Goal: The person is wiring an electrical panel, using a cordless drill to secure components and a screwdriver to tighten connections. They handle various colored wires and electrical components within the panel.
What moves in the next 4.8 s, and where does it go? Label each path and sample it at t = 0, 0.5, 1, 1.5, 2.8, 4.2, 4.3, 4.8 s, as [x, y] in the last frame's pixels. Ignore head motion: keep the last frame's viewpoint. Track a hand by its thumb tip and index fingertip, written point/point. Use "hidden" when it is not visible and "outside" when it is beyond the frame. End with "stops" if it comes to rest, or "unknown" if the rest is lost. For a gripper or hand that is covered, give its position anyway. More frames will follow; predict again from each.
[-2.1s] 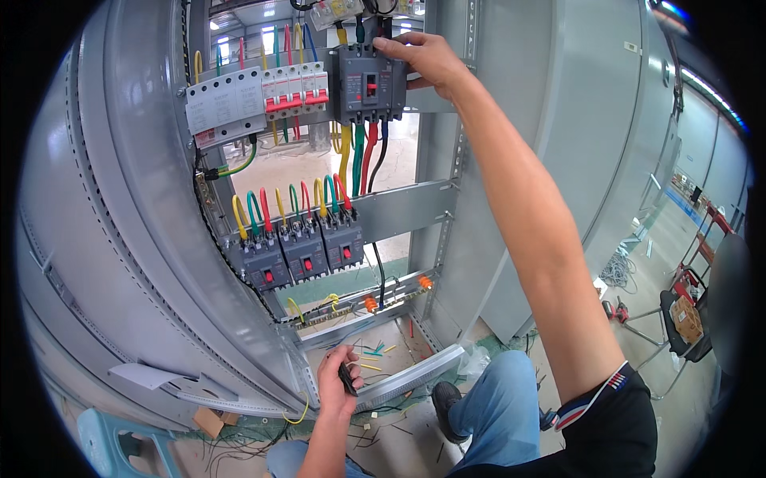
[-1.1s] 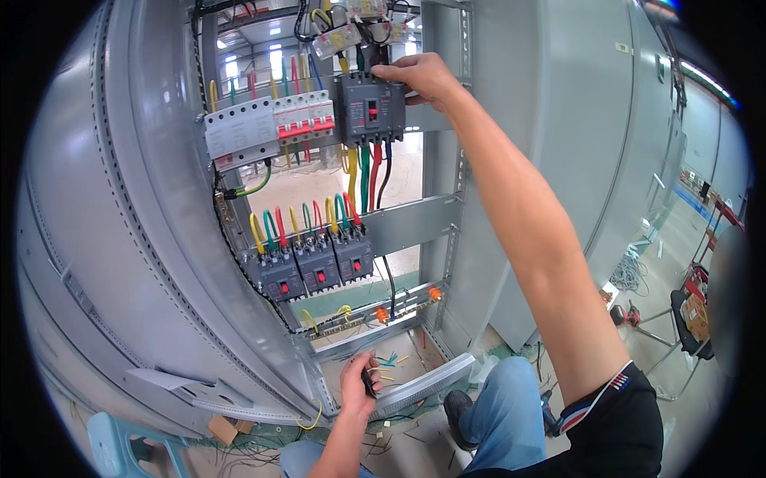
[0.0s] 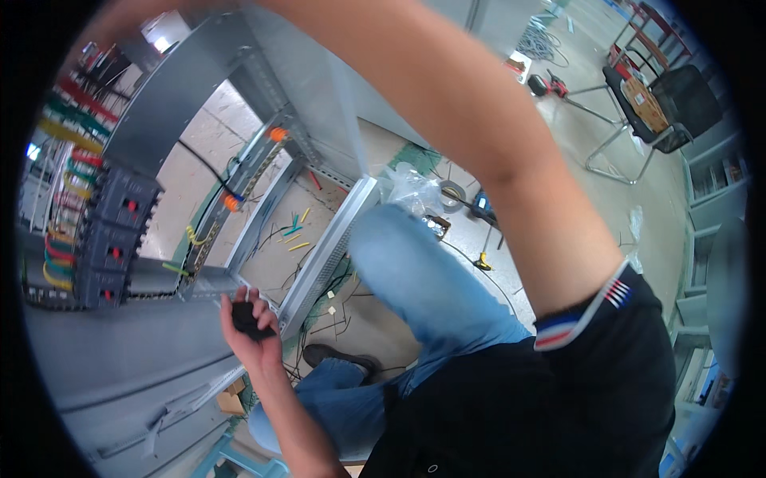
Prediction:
black insulating barrier plates: [249, 319] [408, 387] [378, 385] [366, 381] [252, 299] [244, 306] [241, 296] [176, 295]
yellow and black T-handle hex key: [482, 259] [482, 259] [482, 259] [480, 257] hidden hidden hidden [123, 287]
left hand: [223, 299]/[241, 289] [412, 389]/[413, 374] [358, 370]/[375, 370] [351, 366]/[362, 366] [238, 277]/[240, 280] [229, 282]/[232, 281] [225, 278]/[233, 276] [137, 289]/[141, 238]
right hand: [134, 110]/[134, 73] [482, 259]/[490, 262] [486, 222]/[489, 210] [477, 247]/[474, 245] unknown

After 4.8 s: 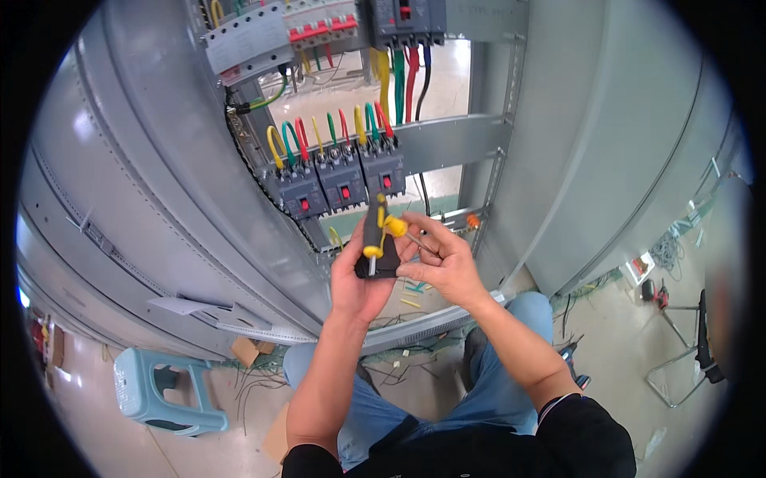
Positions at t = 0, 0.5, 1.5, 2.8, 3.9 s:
black insulating barrier plates: [379, 262] [395, 268] [424, 242] outside outside
yellow and black T-handle hex key: [390, 227] [395, 229] [474, 185] [482, 185] [473, 186]
left hand: [361, 233]/[382, 209] [386, 237]/[405, 226] [409, 261]/[417, 249] outside outside
right hand: [400, 265]/[405, 222] [417, 258]/[409, 249] [441, 232]/[440, 245] [456, 235]/[443, 244] [454, 235]/[438, 247]

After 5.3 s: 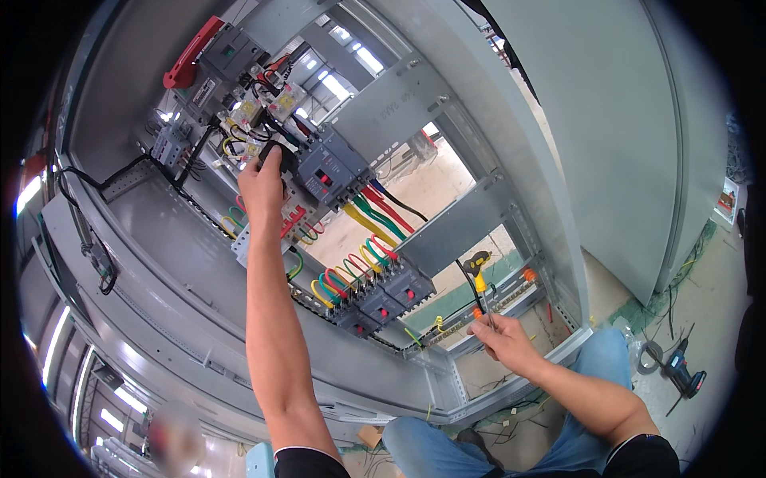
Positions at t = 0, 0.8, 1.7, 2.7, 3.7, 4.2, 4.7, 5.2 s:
black insulating barrier plates: [276, 157] [281, 143] [252, 181] [267, 162] [263, 167] [383, 329] [472, 423] [480, 425]
yellow and black T-handle hex key: [479, 275] [482, 272] [371, 203] [334, 113] [305, 151] [291, 187] [649, 334] [644, 405]
left hand: [275, 145]/[280, 162] [288, 143]/[275, 154] [268, 162]/[263, 172] [277, 155]/[266, 160] [273, 156]/[262, 155] [294, 266]/[309, 262] [468, 412]/[484, 399] [479, 410]/[495, 405]
right hand: [475, 326]/[471, 334] [476, 326]/[475, 333] [389, 244]/[387, 252] [325, 201]/[330, 229] [331, 182]/[338, 213] [335, 210]/[356, 237] [653, 362]/[646, 376] [640, 424]/[640, 428]

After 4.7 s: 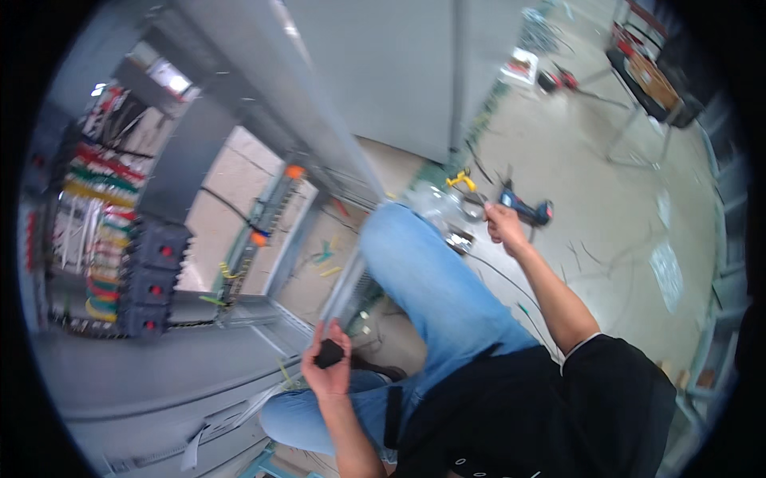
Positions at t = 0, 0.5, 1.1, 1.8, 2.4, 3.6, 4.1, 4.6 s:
black insulating barrier plates: [328, 354] [338, 351] [340, 354] [376, 360] [376, 341] [225, 231] [83, 213] [98, 207]
yellow and black T-handle hex key: [464, 183] [496, 251] [497, 254] [503, 255] hidden hidden hidden hidden
dark metal T-shaped socket wrench: hidden [492, 210] [492, 210] [499, 223] [522, 233] [256, 166] [246, 170] [270, 149]
left hand: [314, 347]/[321, 323] [323, 338]/[337, 322] [329, 339]/[339, 330] [372, 348]/[373, 346] [372, 335]/[371, 332] [225, 248]/[226, 261] [84, 196]/[88, 211] [92, 192]/[95, 202]
right hand: [485, 205]/[485, 220] [505, 267]/[508, 271] [509, 247]/[511, 246] [517, 228]/[518, 228] [512, 238]/[510, 238] [235, 213]/[247, 217] [258, 198]/[265, 203] [290, 165]/[285, 187]

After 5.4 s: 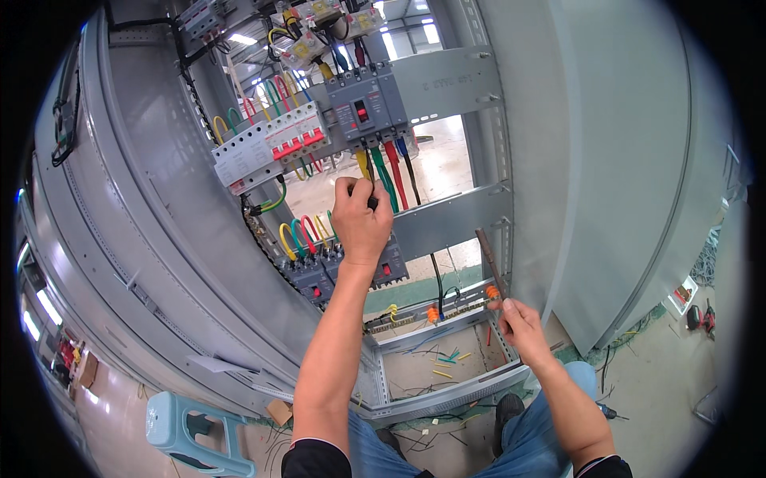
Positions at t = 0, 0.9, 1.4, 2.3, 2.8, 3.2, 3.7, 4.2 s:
black insulating barrier plates: [372, 198] [377, 189] [381, 189] [428, 381] hidden hidden hidden [396, 305]
dark metal T-shaped socket wrench: [496, 275] [470, 254] [432, 180] [440, 191] [428, 183] [452, 191] [471, 131] [464, 207]
left hand: [378, 185]/[372, 192] [379, 177]/[373, 184] [388, 176]/[381, 181] [446, 374]/[445, 381] [473, 393]/[473, 399] [474, 394]/[475, 400] [475, 397]/[474, 401] [414, 289]/[405, 294]
right hand: [508, 300]/[490, 308] [484, 270]/[483, 268] [446, 194]/[449, 192] [442, 193]/[445, 195] [439, 194]/[445, 199] [451, 204]/[454, 209] [472, 161]/[486, 167] [475, 230]/[471, 248]

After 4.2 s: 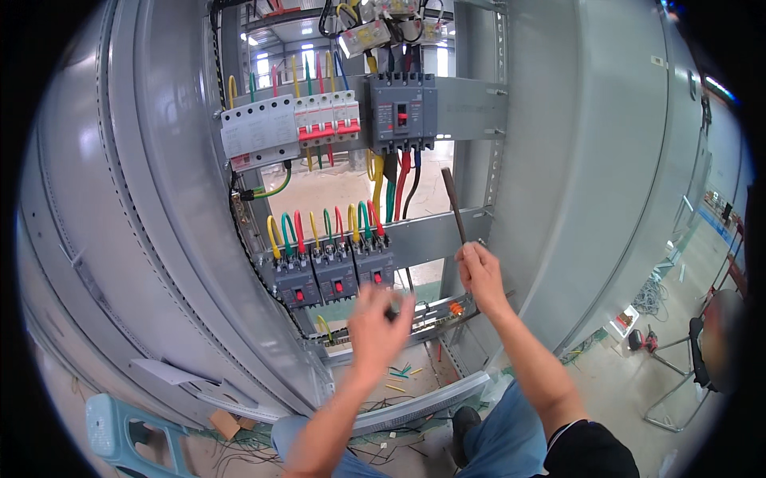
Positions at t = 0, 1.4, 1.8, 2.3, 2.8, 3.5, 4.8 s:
black insulating barrier plates: [391, 313] [372, 190] [373, 198] [371, 197] [367, 195] [436, 251] [389, 202]
dark metal T-shaped socket wrench: [460, 225] [433, 246] [423, 216] [423, 206] [424, 206] [469, 247] [460, 235]
left hand: [413, 298]/[401, 303] [389, 183]/[371, 188] [387, 184]/[380, 187] [387, 185]/[382, 185] [384, 184]/[377, 185] [421, 222]/[437, 235] [399, 183]/[392, 191]
right hand: [469, 247]/[461, 264] [449, 270]/[441, 280] [436, 225]/[441, 228] [435, 215]/[440, 219] [434, 216]/[438, 219] [452, 256]/[444, 254] [458, 253]/[446, 264]

